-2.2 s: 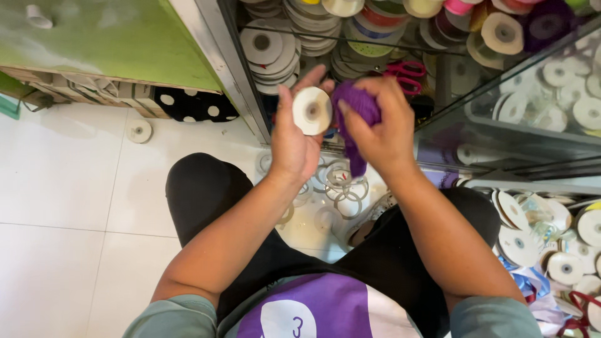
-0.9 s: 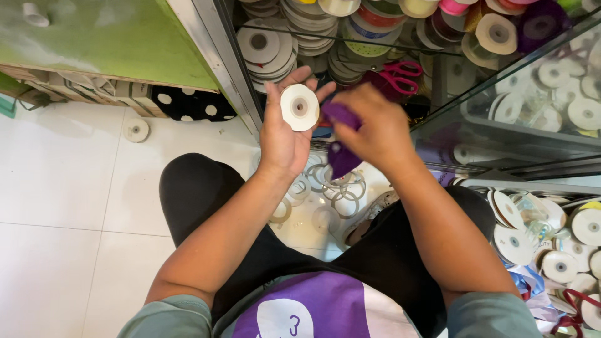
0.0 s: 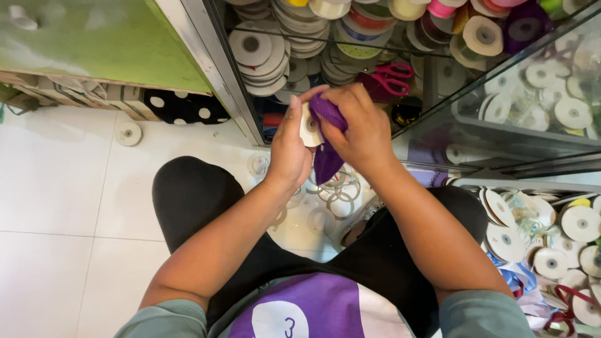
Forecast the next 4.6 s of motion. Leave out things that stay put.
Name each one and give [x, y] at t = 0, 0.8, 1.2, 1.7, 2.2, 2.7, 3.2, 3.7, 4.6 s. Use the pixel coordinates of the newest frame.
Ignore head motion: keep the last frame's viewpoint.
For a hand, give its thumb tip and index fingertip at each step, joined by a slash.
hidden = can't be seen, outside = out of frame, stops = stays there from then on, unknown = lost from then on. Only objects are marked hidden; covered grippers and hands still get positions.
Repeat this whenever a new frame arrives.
small white ribbon spool: [311, 125] [305, 116] [306, 112] [314, 124] [321, 129] [322, 133] stops
purple cloth: [327, 133] [334, 159] [333, 143] [337, 137] [350, 133] [357, 153] [350, 155] stops
left hand: [289, 97]/[319, 87] [298, 97]/[298, 77] [280, 94]/[313, 84] [301, 102]/[328, 101] [303, 100]/[332, 109] [304, 102]/[328, 120] [311, 100]/[327, 119] [314, 103]/[327, 120] [315, 105]/[328, 123]
right hand: [320, 116]/[322, 96] [328, 125]/[330, 108] [321, 131]/[325, 111] [328, 112]/[336, 97] [347, 106]/[352, 84] [344, 118]/[340, 103] [335, 130]/[332, 117] [330, 126]/[331, 121] [331, 122]/[331, 118]

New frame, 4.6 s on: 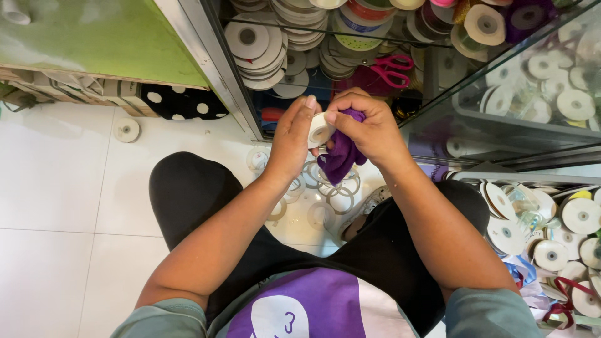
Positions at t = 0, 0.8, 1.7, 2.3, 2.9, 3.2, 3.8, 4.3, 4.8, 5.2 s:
purple cloth: [343, 150] [342, 144] [341, 148] [352, 146] [348, 156] [353, 148] [357, 151] [359, 161] [355, 158] [355, 153]
left hand: [311, 100]/[324, 118] [297, 94]/[318, 109] [306, 97]/[321, 113] [297, 89]/[324, 123] [303, 93]/[331, 123] [331, 121]/[336, 117] [327, 129]/[331, 124] [325, 132]/[328, 129] stops
right hand: [327, 116]/[327, 113] [327, 119]/[326, 108] [326, 121]/[329, 113] [345, 106]/[342, 96] [332, 119]/[334, 116] [340, 109]/[344, 107] [340, 113]/[340, 106] [336, 116]/[341, 118] [337, 112]/[343, 116] [342, 108]/[347, 109]

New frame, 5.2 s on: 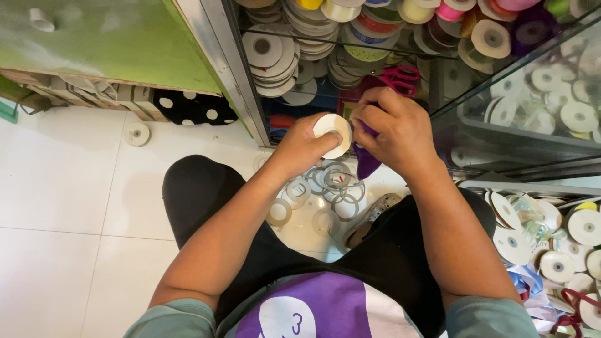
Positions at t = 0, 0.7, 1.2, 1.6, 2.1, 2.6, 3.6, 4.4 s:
small white ribbon spool: [332, 135] [315, 110] [309, 108] [304, 111] [316, 107] [298, 114] [321, 97] hidden
purple cloth: [366, 158] [375, 155] [365, 153] [363, 145] [328, 148] [330, 162] [339, 164] [297, 92]
left hand: [339, 138]/[342, 136] [321, 114]/[330, 91] [314, 108]/[319, 78] [278, 90]/[315, 83] [294, 102]/[320, 85] [266, 89]/[304, 75] [315, 115]/[335, 105] [295, 128]/[311, 116]
right hand: [355, 114]/[359, 115] [373, 102]/[369, 112] [372, 110]/[358, 113] [361, 120]/[360, 102] [318, 131]/[318, 119] [318, 141]/[320, 133] [339, 105]/[337, 107] [286, 47]/[289, 47]

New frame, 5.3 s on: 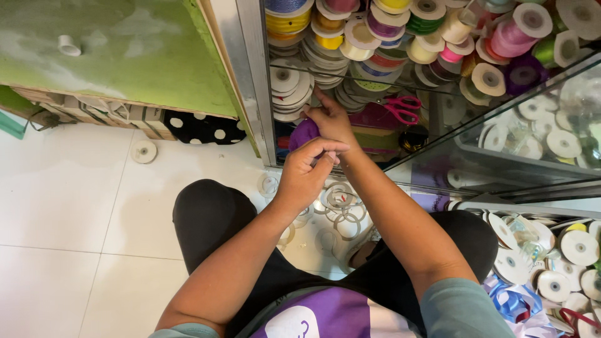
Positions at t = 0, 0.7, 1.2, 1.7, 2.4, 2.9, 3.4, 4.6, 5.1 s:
purple cloth: [303, 135] [328, 169] [286, 250] [274, 261] [282, 247] [282, 247] [282, 247] [401, 173] [402, 175]
large white spool of orange ribbon: [503, 233] [503, 233] [498, 225] [501, 228] [395, 168] [360, 144] [362, 142] [320, 117] [315, 118]
left hand: [331, 154]/[346, 146] [325, 179]/[323, 154] [294, 265]/[289, 232] [294, 246]/[287, 215] [392, 192]/[400, 159] [355, 157]/[367, 133] [350, 135]/[359, 134] [276, 101]/[330, 84] [266, 105]/[324, 87]
right hand: [304, 106]/[310, 86] [432, 169]/[422, 173] [494, 230]/[506, 219] [506, 231]/[507, 230] [426, 158]/[421, 155] [390, 138]/[391, 115] [384, 133]/[383, 128] [425, 150]/[419, 138] [420, 177]/[410, 162]

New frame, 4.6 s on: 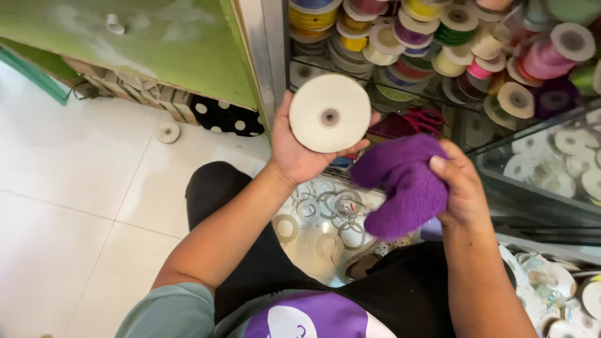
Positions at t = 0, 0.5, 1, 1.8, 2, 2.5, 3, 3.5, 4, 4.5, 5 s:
purple cloth: [406, 183] [406, 185] [370, 183] [418, 196] [444, 160] [389, 134] [345, 141] [345, 141] [387, 135] [376, 134] [373, 135]
large white spool of orange ribbon: [330, 115] [321, 116] [310, 117] [318, 125] [349, 131] [368, 138] [362, 128] [371, 133] [360, 137] [359, 135] [368, 147]
left hand: [287, 92]/[344, 83] [277, 95]/[337, 85] [269, 90]/[324, 83] [287, 102]/[337, 88] [319, 107]/[366, 99] [341, 117]/[372, 114] [330, 106]/[364, 106] [333, 116]/[367, 121] [325, 114]/[364, 107] [326, 111]/[363, 106] [350, 128]/[376, 132]
right hand: [434, 163]/[430, 150] [425, 189]/[417, 173] [375, 211]/[374, 198] [443, 187]/[435, 162] [477, 141]/[460, 128] [380, 132]/[383, 109] [344, 164]/[337, 146] [349, 161]/[342, 146] [390, 133]/[391, 110] [375, 140]/[376, 119] [365, 144]/[366, 129]

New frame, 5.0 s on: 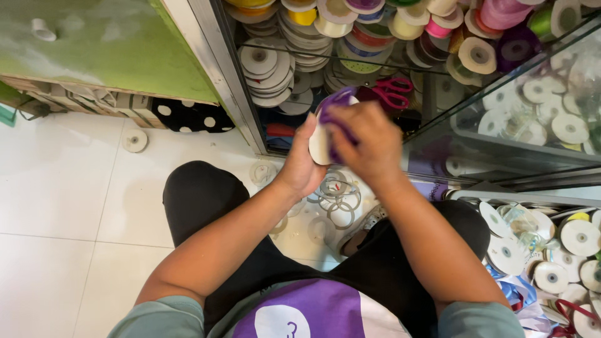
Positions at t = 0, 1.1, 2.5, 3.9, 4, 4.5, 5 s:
purple cloth: [336, 116] [330, 127] [366, 163] [320, 116] [310, 142] [305, 142] [309, 148]
large white spool of orange ribbon: [329, 131] [313, 114] [329, 135] [327, 133] [321, 122] [331, 130] [309, 119]
left hand: [311, 113]/[339, 113] [275, 95]/[315, 81] [281, 99]/[332, 92] [305, 102]/[341, 104] [290, 95]/[332, 97] [301, 108]/[343, 115] [273, 96]/[316, 87]
right hand: [331, 127]/[329, 111] [321, 146]/[323, 135] [359, 142]/[363, 129] [323, 133]/[321, 119] [311, 151]/[303, 144] [315, 152]/[303, 140] [313, 162]/[305, 147]

